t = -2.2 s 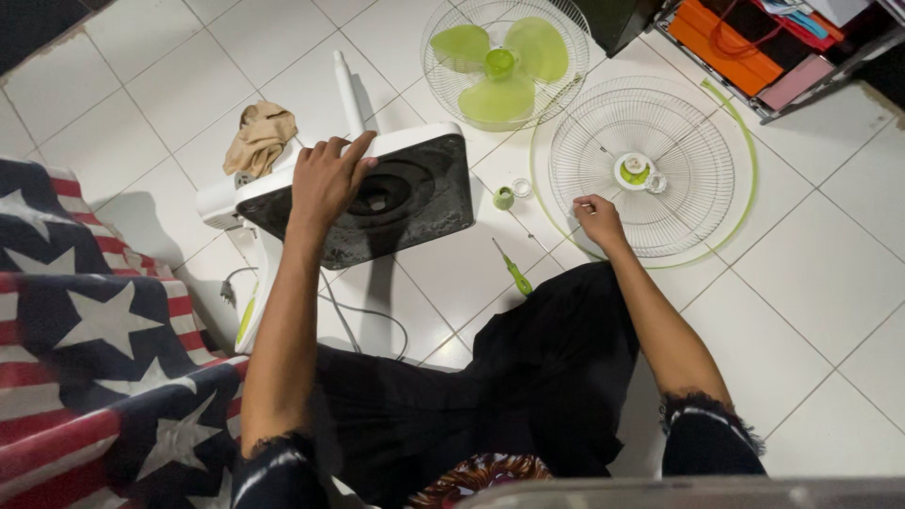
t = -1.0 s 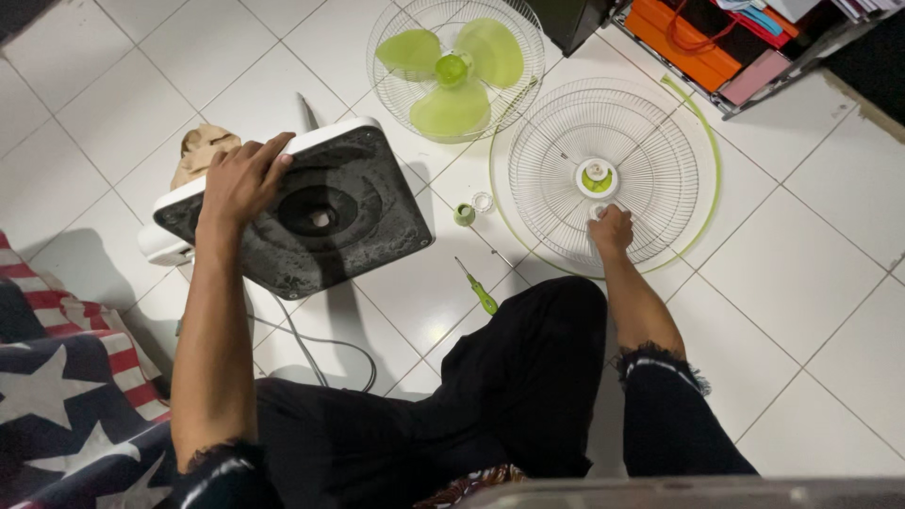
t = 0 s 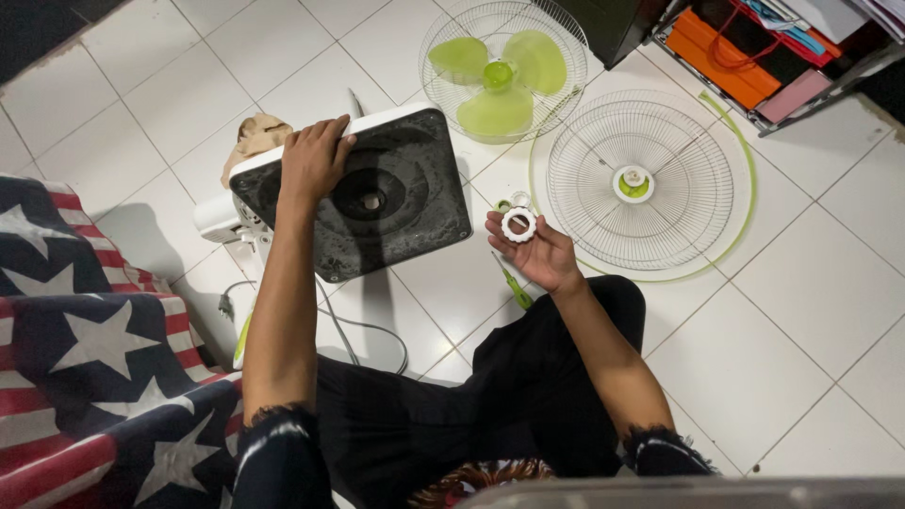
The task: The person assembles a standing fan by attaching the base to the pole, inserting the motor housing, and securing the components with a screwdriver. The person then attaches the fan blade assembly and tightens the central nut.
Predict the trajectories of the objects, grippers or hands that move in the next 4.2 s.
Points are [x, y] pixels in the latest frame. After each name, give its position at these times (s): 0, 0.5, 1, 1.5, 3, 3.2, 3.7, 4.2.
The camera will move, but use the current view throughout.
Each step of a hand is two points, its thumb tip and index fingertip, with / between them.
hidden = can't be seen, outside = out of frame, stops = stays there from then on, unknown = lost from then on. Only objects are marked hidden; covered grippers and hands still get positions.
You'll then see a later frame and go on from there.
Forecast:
square fan base with white pole: [359, 197] [361, 194] [358, 195] [366, 195] [341, 158] [343, 161] [347, 159] [346, 155]
white plastic locking nut: [519, 223] [498, 231] [490, 239] [497, 167] hidden hidden hidden hidden
left hand: [351, 137]/[344, 118] [352, 137]/[344, 118] [330, 141]/[316, 123] [290, 159]/[272, 139] [222, 179]/[221, 183] [206, 173]/[213, 198] [205, 160]/[209, 190] [201, 162]/[187, 170]
right hand: [542, 214]/[502, 211] [523, 220]/[487, 210] [516, 231]/[480, 213] [480, 167]/[485, 151] [456, 129]/[460, 118] [462, 116]/[466, 114] [458, 110]/[474, 116] [455, 112]/[471, 116]

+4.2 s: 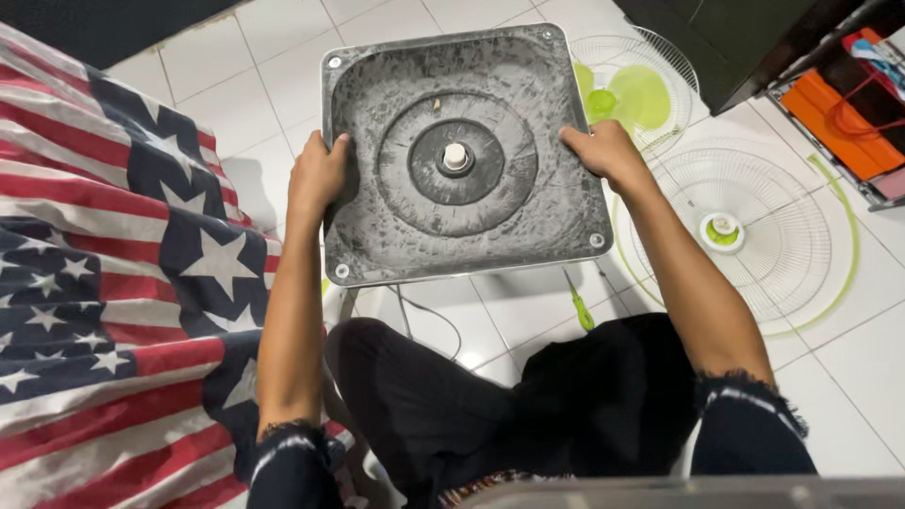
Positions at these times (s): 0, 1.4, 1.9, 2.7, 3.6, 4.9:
white plastic locking nut: hidden hidden hidden [561, 124] [460, 165] [454, 165]
left hand: [343, 141]/[326, 147] [350, 155]/[320, 144] [452, 229]/[436, 146] [453, 229]/[433, 148] [450, 231]/[430, 151] [435, 171]/[425, 128]
right hand: [562, 136]/[572, 143] [572, 141]/[587, 150] [571, 146]/[585, 153] [570, 140]/[553, 91] [460, 188]/[449, 147] [462, 179]/[471, 157]

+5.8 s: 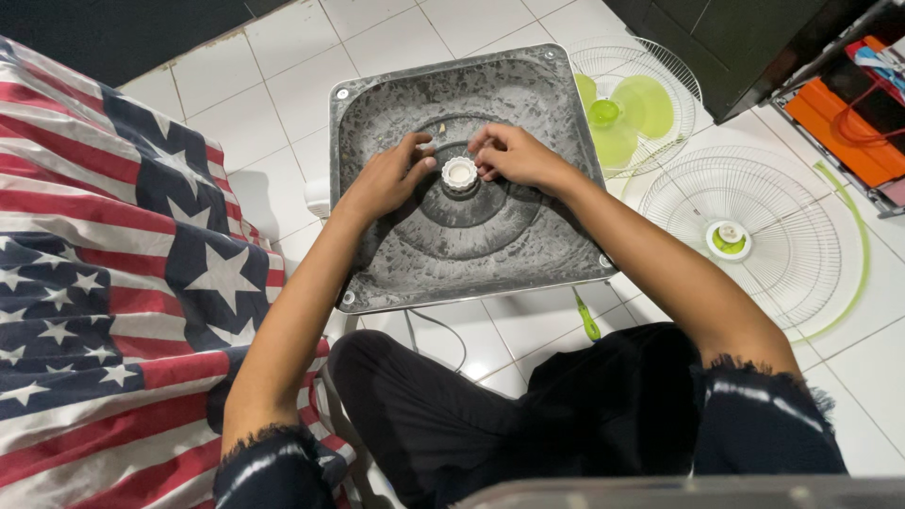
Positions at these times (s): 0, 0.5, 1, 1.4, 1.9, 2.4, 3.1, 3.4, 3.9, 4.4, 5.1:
left hand: [435, 164]/[426, 139] [425, 169]/[422, 141] [430, 164]/[426, 137] [437, 187]/[417, 140] [435, 184]/[417, 140] [440, 186]/[420, 140] [433, 171]/[422, 136] [441, 180]/[421, 137] [429, 168]/[423, 136] [442, 179]/[422, 136] [431, 163]/[422, 137]
right hand: [483, 153]/[473, 154] [481, 155]/[470, 160] [487, 156]/[477, 163] [482, 156]/[460, 157] [484, 157]/[461, 157] [486, 159]/[462, 157] [485, 153]/[472, 156] [485, 158]/[465, 157] [485, 155]/[469, 155] [470, 170]/[466, 149] [464, 185]/[473, 158]

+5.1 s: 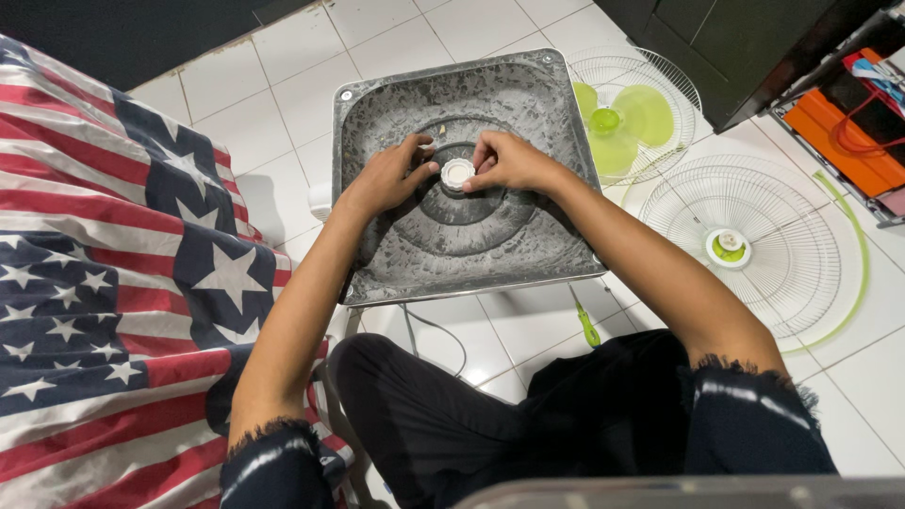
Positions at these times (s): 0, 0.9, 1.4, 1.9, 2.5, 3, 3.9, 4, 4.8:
left hand: [435, 167]/[426, 141] [440, 173]/[426, 141] [438, 165]/[428, 143] [437, 162]/[431, 143] [437, 160]/[434, 146] [439, 176]/[442, 153] [442, 189]/[446, 159] stops
right hand: [467, 189]/[476, 162] [470, 188]/[473, 156] [464, 195]/[469, 156] [461, 197]/[467, 157] [459, 198]/[466, 158] [462, 193]/[459, 161] [471, 201]/[465, 144] [478, 201]/[457, 137] [464, 196]/[464, 161]

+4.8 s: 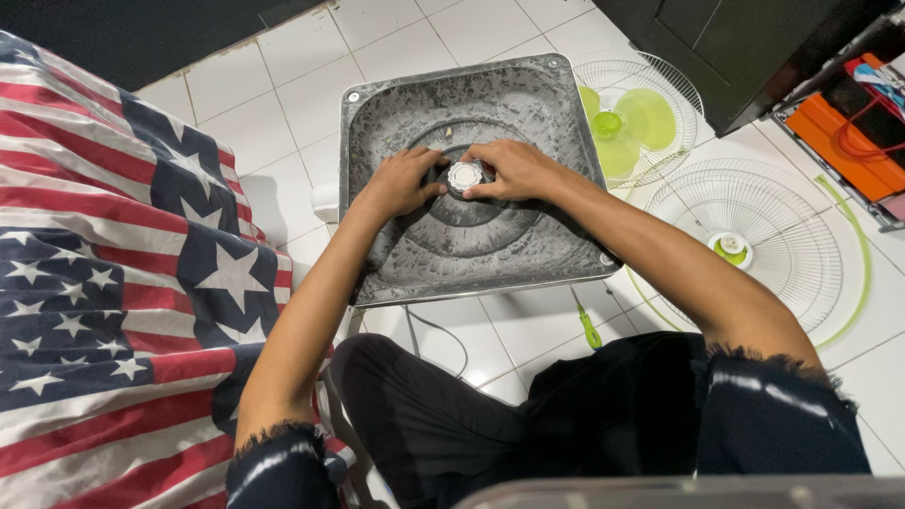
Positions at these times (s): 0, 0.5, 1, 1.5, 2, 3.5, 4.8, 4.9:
left hand: [444, 193]/[443, 163] [463, 199]/[441, 163] [459, 193]/[435, 164] [459, 192]/[440, 161] [457, 191]/[440, 159] [457, 191]/[440, 163] [368, 126]/[304, 109] [350, 133]/[309, 138]
right hand: [466, 198]/[466, 164] [471, 194]/[456, 158] [467, 192]/[468, 165] [465, 190]/[475, 166] [463, 192]/[474, 165] [460, 194]/[468, 162] [563, 133]/[558, 146] [566, 133]/[561, 145]

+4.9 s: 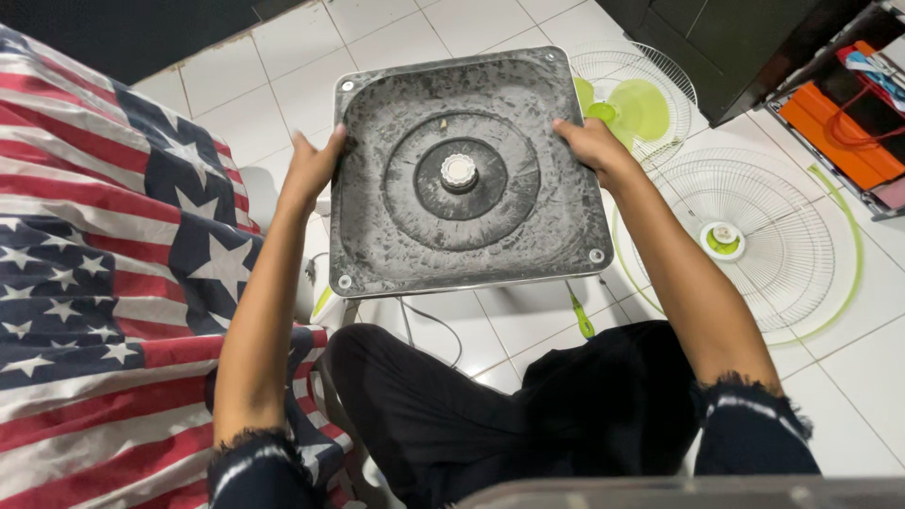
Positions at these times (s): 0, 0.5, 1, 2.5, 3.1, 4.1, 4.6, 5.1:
square fan base with white pole: [464, 173] [463, 185] [457, 174] [461, 203] [462, 211] [458, 213] [461, 218] [465, 246]
white plastic locking nut: [458, 171] [459, 184] [459, 182] [465, 212] [466, 217] [461, 220] [464, 224] hidden
left hand: [340, 125]/[300, 130] [324, 128]/[346, 146] [324, 136]/[342, 131] [347, 199]/[369, 184] [353, 205]/[379, 193] [372, 157]/[373, 163] [362, 183]/[367, 187] [363, 249]/[367, 257]
right hand: [554, 122]/[550, 135] [565, 123]/[556, 132] [580, 110]/[569, 111] [568, 159]/[540, 159] [565, 166]/[538, 167] [522, 134]/[522, 146] [540, 157]/[535, 166] [555, 224]/[549, 230]

